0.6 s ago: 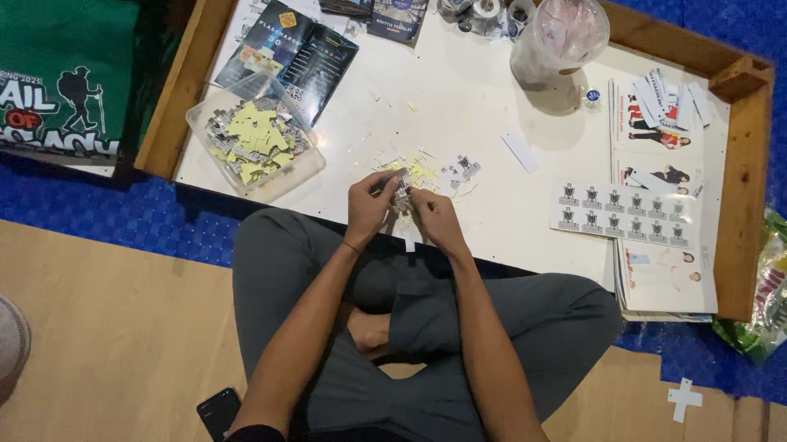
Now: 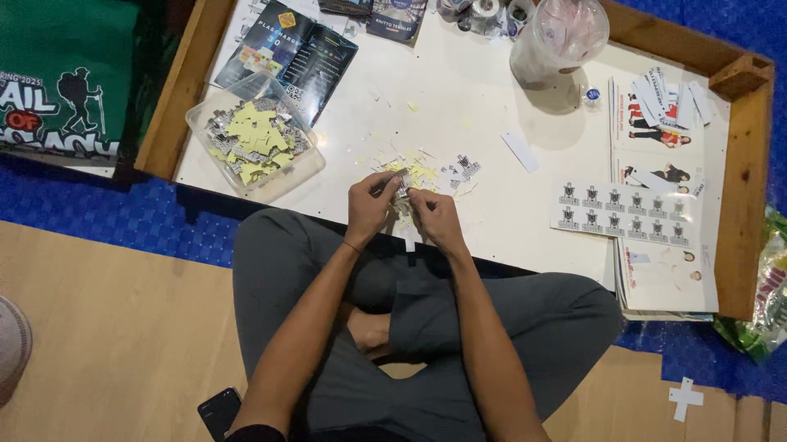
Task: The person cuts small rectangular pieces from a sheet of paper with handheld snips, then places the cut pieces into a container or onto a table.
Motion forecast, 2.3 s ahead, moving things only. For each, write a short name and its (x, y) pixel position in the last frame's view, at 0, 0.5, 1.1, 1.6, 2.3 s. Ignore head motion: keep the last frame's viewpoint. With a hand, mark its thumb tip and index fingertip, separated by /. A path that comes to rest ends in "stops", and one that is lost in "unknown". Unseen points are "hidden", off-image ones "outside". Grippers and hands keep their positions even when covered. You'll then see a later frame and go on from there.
right hand: (408, 192)/(414, 219) (410, 189)/(412, 215) (412, 187)/(411, 214) (411, 187)/(412, 214) (411, 185)/(413, 187)

